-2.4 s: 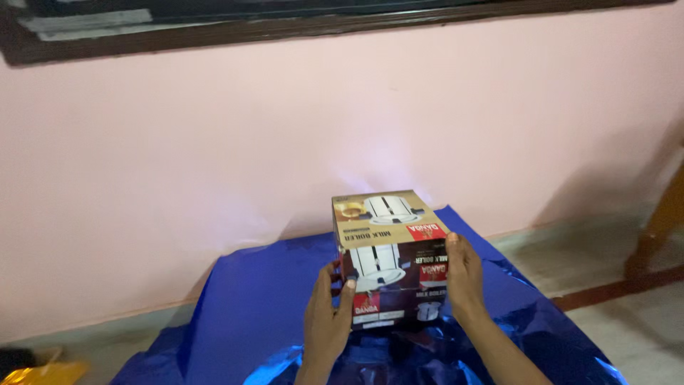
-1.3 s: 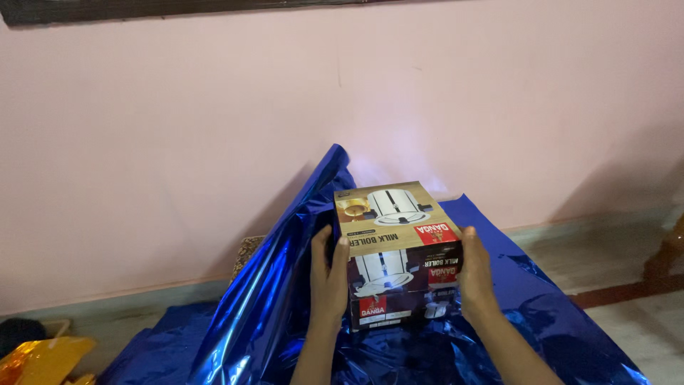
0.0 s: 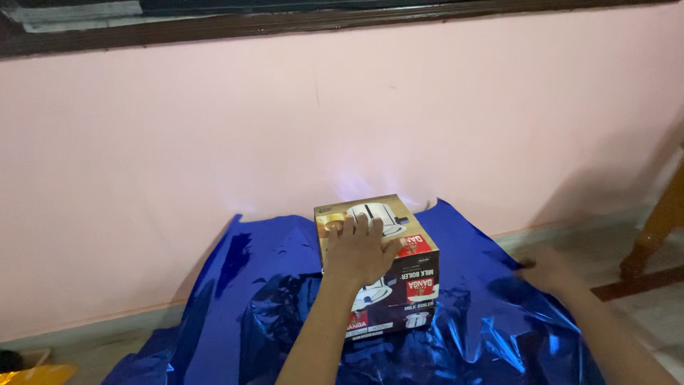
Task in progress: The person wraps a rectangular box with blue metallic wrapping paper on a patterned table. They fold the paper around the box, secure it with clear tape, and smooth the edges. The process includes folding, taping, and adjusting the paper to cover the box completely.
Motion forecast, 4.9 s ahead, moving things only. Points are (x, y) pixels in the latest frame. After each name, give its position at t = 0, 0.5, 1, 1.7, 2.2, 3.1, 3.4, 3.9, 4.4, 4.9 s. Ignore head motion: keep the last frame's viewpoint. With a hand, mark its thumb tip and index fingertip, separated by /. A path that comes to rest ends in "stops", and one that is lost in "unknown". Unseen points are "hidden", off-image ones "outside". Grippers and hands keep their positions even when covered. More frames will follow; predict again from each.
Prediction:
milk boiler cardboard box: (383, 267) (380, 273) (373, 265) (354, 279) (351, 286) (357, 287) (360, 288) (361, 288) (362, 285) (348, 289)
blue metallic wrapping paper sheet: (385, 348) (453, 302) (431, 272) (421, 301) (421, 311) (407, 263) (411, 264) (418, 269) (412, 271) (403, 310)
left hand: (399, 243)/(374, 221) (397, 195)/(384, 219) (385, 238)/(361, 217) (350, 213)/(356, 210) (379, 214)/(367, 206) (367, 235)/(370, 192) (375, 220)/(372, 213) (378, 208)/(365, 188) (377, 232)/(378, 212) (360, 225)/(359, 211)
right hand: (516, 274)/(520, 264) (428, 232)/(431, 222) (455, 194)/(453, 199) (349, 235)/(354, 225) (346, 248)/(352, 227) (380, 203)/(372, 201) (394, 183)/(375, 202) (372, 195)/(360, 199) (384, 197)/(388, 189) (363, 254)/(371, 235)

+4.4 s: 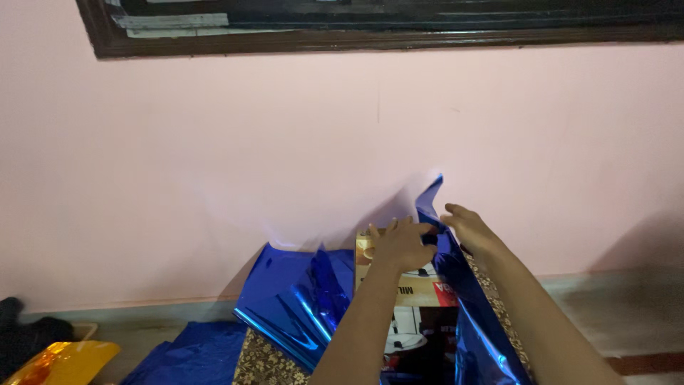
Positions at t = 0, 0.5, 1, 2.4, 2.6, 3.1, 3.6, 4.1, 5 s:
milk boiler cardboard box: (413, 305) (398, 308) (391, 312) (390, 309) (389, 309) (389, 310) (384, 313) (390, 311) (397, 310)
blue metallic wrapping paper sheet: (468, 299) (457, 340) (453, 355) (451, 336) (452, 338) (453, 328) (448, 333) (452, 326) (459, 324)
left hand: (434, 253)/(436, 231) (416, 243)/(415, 227) (415, 256)/(403, 231) (412, 254)/(397, 230) (412, 255)/(397, 230) (414, 255)/(398, 228) (410, 256)/(396, 229) (416, 255)/(402, 230) (423, 256)/(408, 231)
right hand: (443, 216)/(445, 208) (421, 274)/(428, 255) (414, 283)/(422, 261) (458, 286)/(462, 284) (458, 290)/(461, 288) (583, 289)/(595, 283) (616, 324)/(624, 318) (555, 309)/(561, 311) (617, 308)/(612, 312)

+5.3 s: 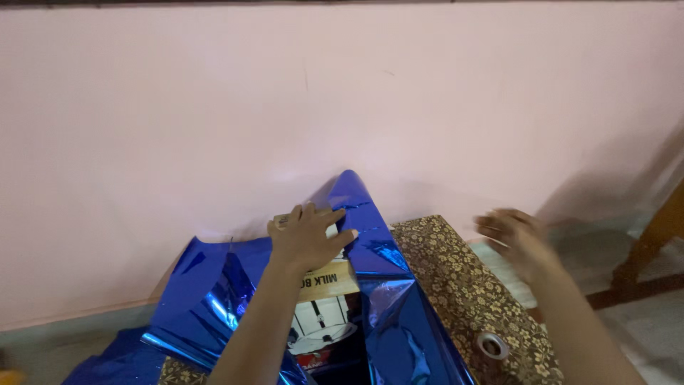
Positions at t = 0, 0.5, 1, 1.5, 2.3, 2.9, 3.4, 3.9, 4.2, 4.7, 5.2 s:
milk boiler cardboard box: (327, 299) (315, 305) stops
strip of clear tape: (486, 240) (336, 216) (343, 217) (339, 223) (336, 230) (337, 228) (338, 234) (335, 232) (335, 234) (336, 228) (334, 228)
left hand: (355, 237)/(340, 212) (359, 256)/(339, 216) (342, 233)/(336, 217) (327, 232)/(328, 225) (327, 231)/(329, 230) (322, 245)/(327, 231) (322, 250)/(326, 243) (320, 244)/(322, 237) (314, 245)/(318, 244) (310, 250)/(326, 251) (313, 232)/(323, 228)
right hand: (493, 212)/(486, 217) (355, 194)/(350, 204) (356, 207)/(351, 215) (356, 209)/(352, 212) (346, 228)/(346, 220) (350, 234)/(348, 229) (351, 240)/(351, 234) (352, 237)/(350, 230) (357, 239)/(351, 235) (358, 238)/(345, 220) (350, 242)/(338, 225)

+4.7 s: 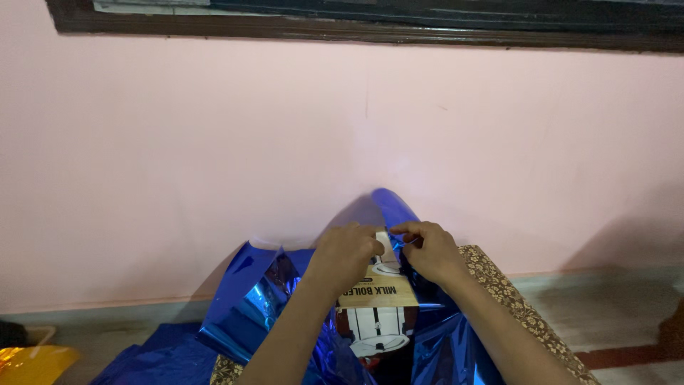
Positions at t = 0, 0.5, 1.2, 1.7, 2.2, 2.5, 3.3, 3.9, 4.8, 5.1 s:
strip of clear tape: (388, 235) (388, 236) (388, 238) (386, 251) (383, 253) (388, 255) (400, 251) (400, 252) hidden hidden
left hand: (363, 254)/(378, 256) (370, 236)/(380, 234) (369, 237)/(376, 235) (359, 255)/(371, 259) (352, 260)/(365, 255) (358, 256)/(375, 255) (379, 263)/(390, 260) (379, 260)/(392, 254) (350, 250)/(348, 231) (340, 247)/(329, 228)
right hand: (407, 248)/(395, 230) (400, 251)/(389, 233) (400, 247)/(398, 243) (400, 250)/(399, 248) (402, 249)/(405, 254) (403, 248)/(404, 252) (421, 239)/(406, 236) (425, 251)/(408, 245) (427, 256)/(406, 240) (423, 249)/(429, 229)

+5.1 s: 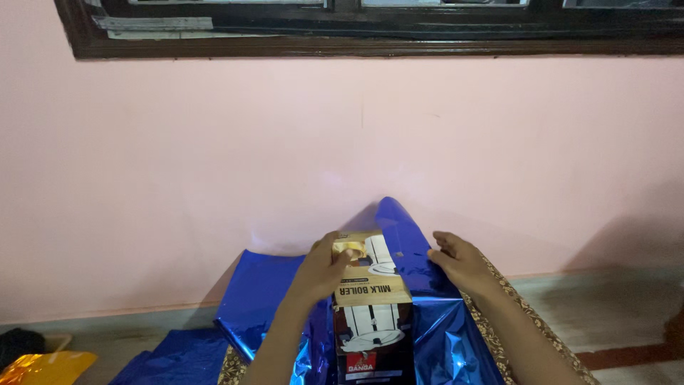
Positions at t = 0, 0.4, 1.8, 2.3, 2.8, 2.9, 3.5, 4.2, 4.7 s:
milk boiler cardboard box: (373, 304) (369, 306) (262, 309) (262, 318) (361, 315) (371, 314) (380, 315) (324, 269) (343, 283)
blue metallic wrapping paper sheet: (436, 305) (433, 305) (318, 292) (288, 299) (391, 293) (391, 294) (399, 296) (348, 275) (347, 296)
left hand: (348, 251)/(337, 234) (335, 263)/(327, 257) (222, 280)/(236, 299) (211, 289)/(238, 311) (309, 293)/(327, 314) (314, 293)/(323, 312) (314, 313)/(305, 316) (312, 223)/(302, 218) (369, 265)/(338, 250)
right hand: (428, 252)/(434, 233) (426, 251)/(429, 240) (267, 219)/(289, 194) (269, 211)/(285, 194) (405, 243)/(415, 230) (414, 251)/(423, 233) (412, 255)/(421, 235) (399, 293)/(410, 284) (393, 343)/(398, 320)

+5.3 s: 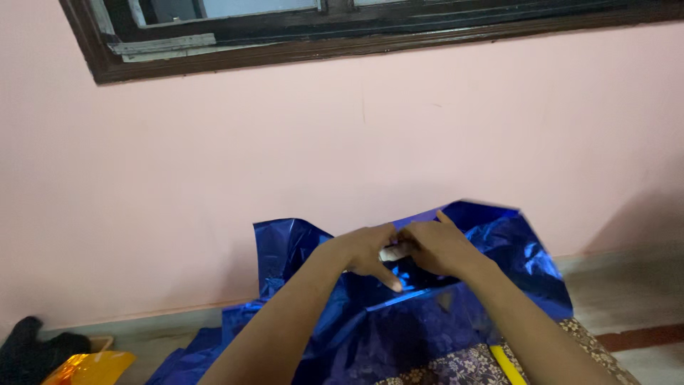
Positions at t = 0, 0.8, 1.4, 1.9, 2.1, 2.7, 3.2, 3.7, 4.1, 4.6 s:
milk boiler cardboard box: (392, 278) (370, 275) (393, 273) (403, 268) (403, 266) (403, 268) (393, 273) stops
left hand: (395, 292)/(395, 239) (288, 232)/(293, 233) (428, 285)/(386, 238) (424, 291)/(380, 246) (425, 291)/(381, 245) (391, 254)/(381, 239) (380, 245)/(381, 246) (381, 242)/(379, 236) (379, 245)/(382, 244) (381, 246)/(388, 245)
right hand: (407, 246)/(399, 242) (403, 251)/(399, 240) (401, 254)/(396, 244) (475, 242)/(462, 227) (482, 246)/(474, 238) (420, 243)/(422, 235) (399, 249)/(401, 245) (403, 246)/(403, 243) (404, 243)/(401, 236) (404, 249)/(402, 241)

